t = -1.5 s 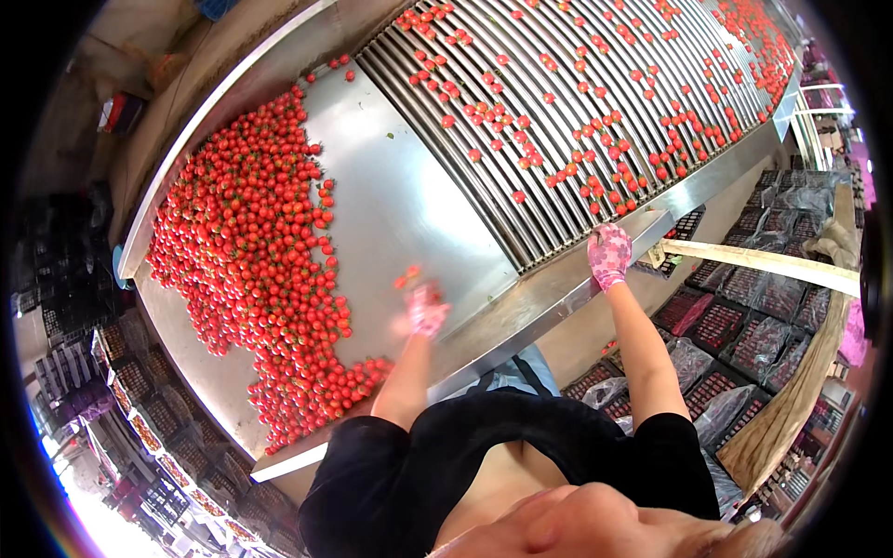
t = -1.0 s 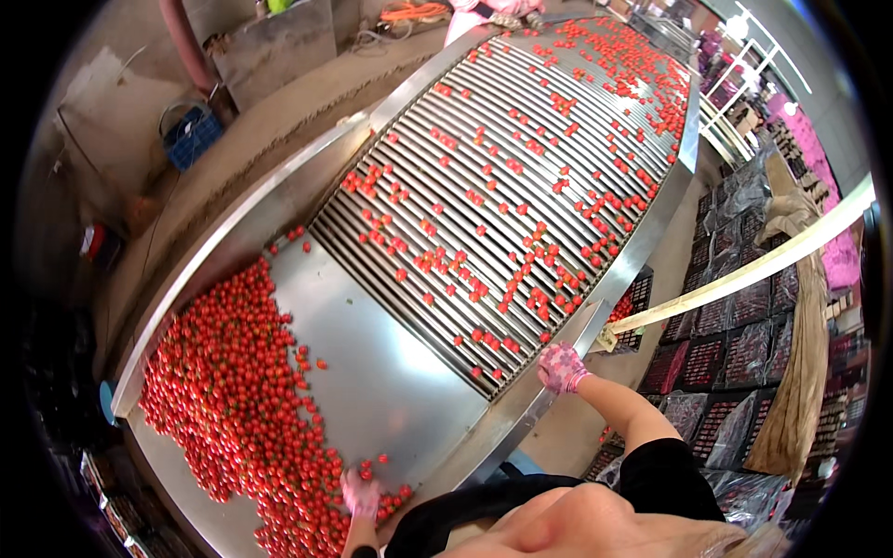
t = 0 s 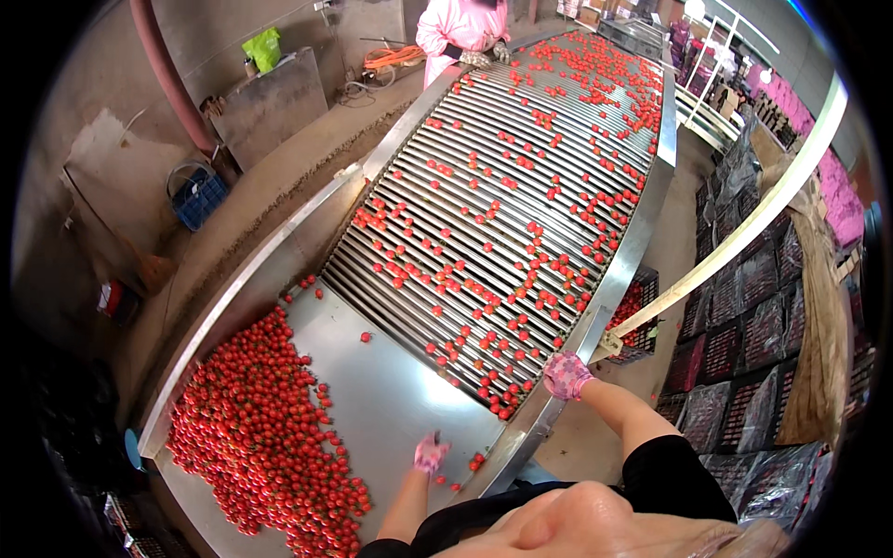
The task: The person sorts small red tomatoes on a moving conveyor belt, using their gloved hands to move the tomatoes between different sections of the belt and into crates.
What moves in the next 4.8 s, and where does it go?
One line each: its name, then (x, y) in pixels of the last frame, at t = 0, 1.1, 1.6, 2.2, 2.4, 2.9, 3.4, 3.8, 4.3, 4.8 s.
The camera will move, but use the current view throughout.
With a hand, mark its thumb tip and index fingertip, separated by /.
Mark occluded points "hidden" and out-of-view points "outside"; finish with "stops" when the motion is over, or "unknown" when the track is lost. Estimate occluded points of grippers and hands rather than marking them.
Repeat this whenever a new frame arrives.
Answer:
handful of small red tomatoes: hidden hidden hidden hidden hidden hidden hidden hidden (357, 395) (423, 312)
left hand: (450, 450)/(441, 430) (440, 489)/(433, 486) (452, 491)/(449, 492) (438, 483)/(430, 483) (442, 484)/(435, 484) (439, 487)/(437, 489) (462, 481)/(453, 483) (445, 451)/(437, 451) (339, 394)/(333, 397) (438, 339)/(432, 327)
right hand: (547, 379)/(554, 378) (545, 384)/(553, 383) (540, 387)/(546, 387) (537, 387)/(543, 384) (539, 386)/(544, 384) (536, 386)/(542, 385) (546, 380)/(551, 375) (581, 363)/(584, 361) (585, 386)/(585, 381) (581, 388)/(578, 384)

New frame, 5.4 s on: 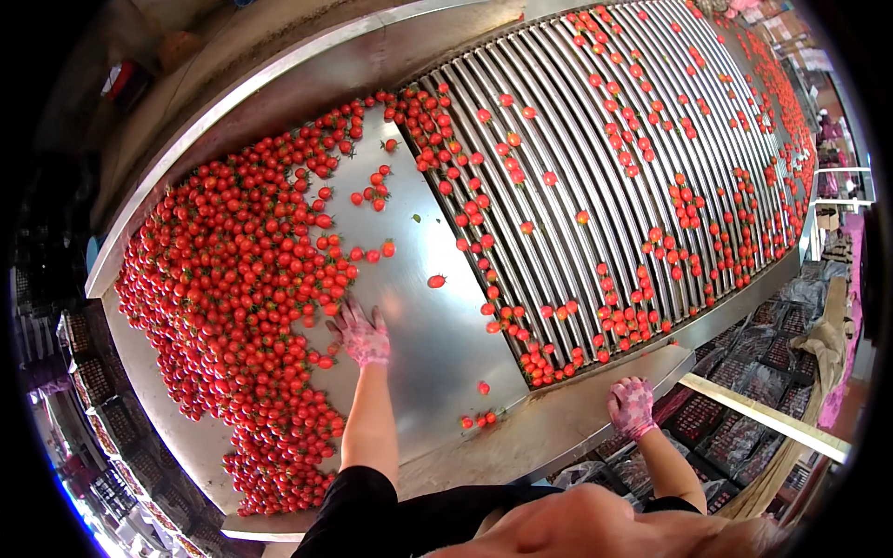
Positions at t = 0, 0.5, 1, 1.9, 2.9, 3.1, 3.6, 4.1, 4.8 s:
handful of small red tomatoes: (440, 139) (431, 126) (446, 118) (496, 227) hidden hidden hidden hidden hidden
left hand: (377, 311)/(349, 297) (370, 311)/(344, 300) (375, 313)/(348, 301) (373, 307)/(347, 294) (553, 313)/(540, 275) (583, 314)/(567, 274) (500, 388)/(515, 368) (440, 423)/(443, 405) (421, 412)/(425, 395)
right hand: (613, 396)/(614, 388) (433, 149)/(432, 139) (439, 138)/(436, 134) (504, 221)/(497, 209) (613, 375)/(615, 366) (611, 373)/(613, 365) (606, 365)/(607, 360) (597, 368)/(598, 365) (601, 360)/(608, 351)

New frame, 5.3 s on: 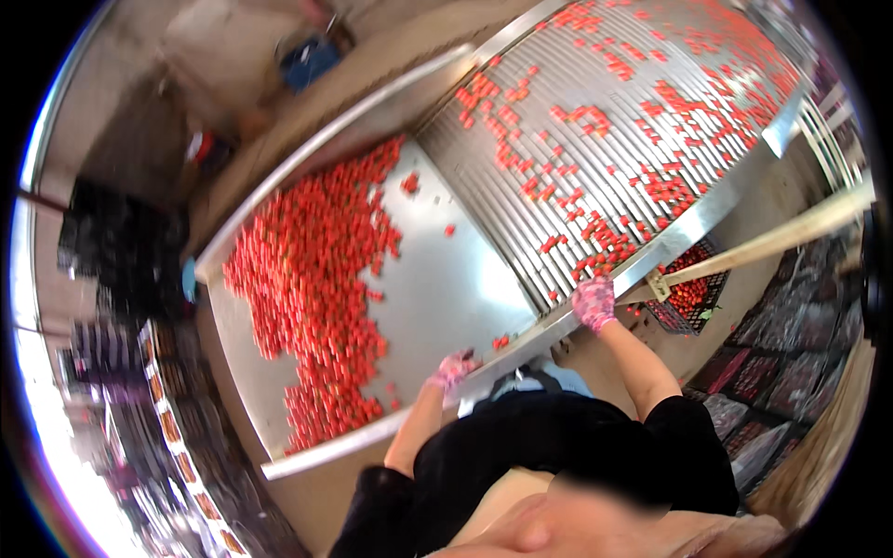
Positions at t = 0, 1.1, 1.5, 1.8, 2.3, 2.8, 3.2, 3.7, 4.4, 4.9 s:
handful of small red tomatoes: (374, 165) (375, 160) (438, 162) (421, 148) (421, 148) (421, 148) (442, 170) hidden hidden hidden
left hand: (473, 362)/(464, 350) (360, 160)/(352, 157) (452, 156)/(446, 139) (503, 260)/(512, 237) (410, 264)/(392, 254) (413, 267)/(394, 257) (410, 263)/(392, 253) (407, 259)/(390, 249) (423, 252)/(402, 241) (561, 211)/(551, 188)
right hand: (569, 290)/(576, 291) (587, 316)/(585, 310) (578, 311)/(576, 306) (579, 311)/(576, 305) (537, 212)/(528, 202) (433, 122)/(435, 104) (471, 207)/(457, 191) (518, 262)/(515, 250) (600, 281)/(600, 274) (600, 283)/(601, 277)

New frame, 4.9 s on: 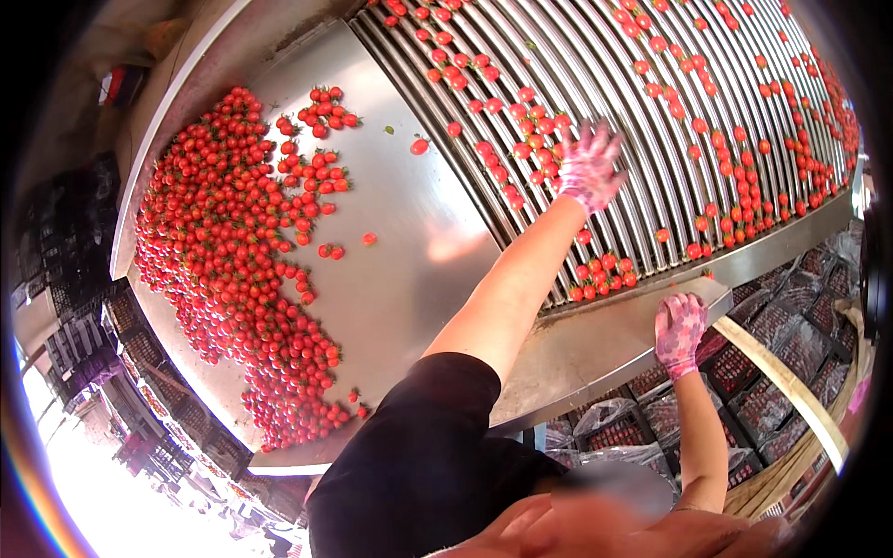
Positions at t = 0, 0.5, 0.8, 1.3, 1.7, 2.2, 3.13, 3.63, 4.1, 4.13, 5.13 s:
left hand: (629, 174)/(617, 129) (460, 210)/(440, 179) (411, 213)/(383, 193) (417, 222)/(389, 201) (413, 220)/(388, 201) (405, 215)/(380, 197) (603, 187)/(608, 169) (581, 245)/(583, 236) (536, 130)/(526, 126) (531, 121)/(522, 115) (417, 273)/(415, 273)
right hand: (663, 308)/(668, 302) (664, 312)/(667, 305) (646, 283)/(648, 277) outside (452, 86)/(442, 61) (572, 285)/(571, 267) (630, 314)/(633, 311) (626, 309)/(631, 306) (626, 307)/(631, 308) (626, 306)/(631, 306) (621, 295)/(634, 276)

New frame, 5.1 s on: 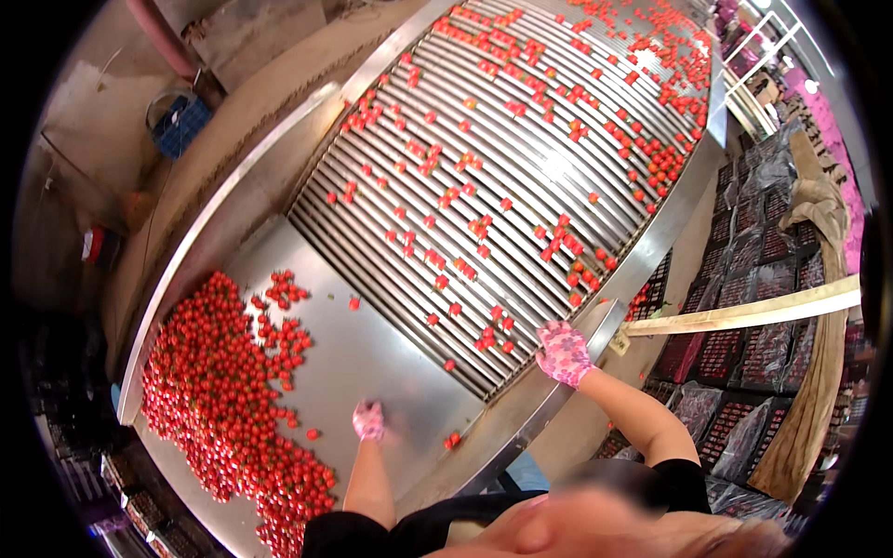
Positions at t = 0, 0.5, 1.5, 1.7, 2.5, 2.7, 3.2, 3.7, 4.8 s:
left hand: (380, 403)/(379, 404) (336, 388)/(336, 390) (351, 378)/(344, 372) (354, 375)/(346, 369) (356, 376)/(350, 372) (352, 377)/(345, 372) (346, 372)/(339, 368) (430, 388)/(435, 379) (372, 503)/(357, 499)
right hand: (543, 349)/(548, 330) (502, 291)/(513, 263) (425, 270)/(415, 247) (496, 217)/(500, 191) (418, 315)/(405, 297) (397, 295)/(383, 282) (457, 314)/(462, 287) (463, 389)/(454, 387) (522, 361)/(521, 358)

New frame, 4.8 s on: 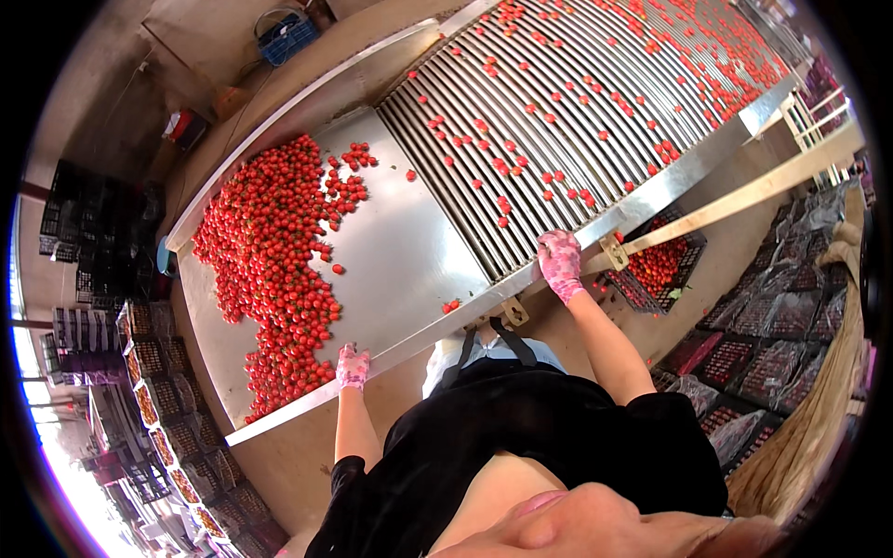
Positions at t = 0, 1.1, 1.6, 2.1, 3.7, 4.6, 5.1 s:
handful of small red tomatoes: hidden hidden (336, 190) (330, 196) (428, 140) (457, 160) (457, 160)
left hand: (367, 351)/(355, 345) (375, 160)/(373, 157) (470, 245)/(460, 224) (335, 228)/(305, 234) (446, 154)/(442, 140) (448, 213)/(442, 200) (468, 238)/(482, 236)
right hand: (543, 246)/(542, 243) (560, 275)/(559, 268) (459, 230)/(461, 226) (573, 257)/(568, 245) (570, 261)/(564, 250) (562, 253)/(557, 240) (474, 253)/(468, 223)

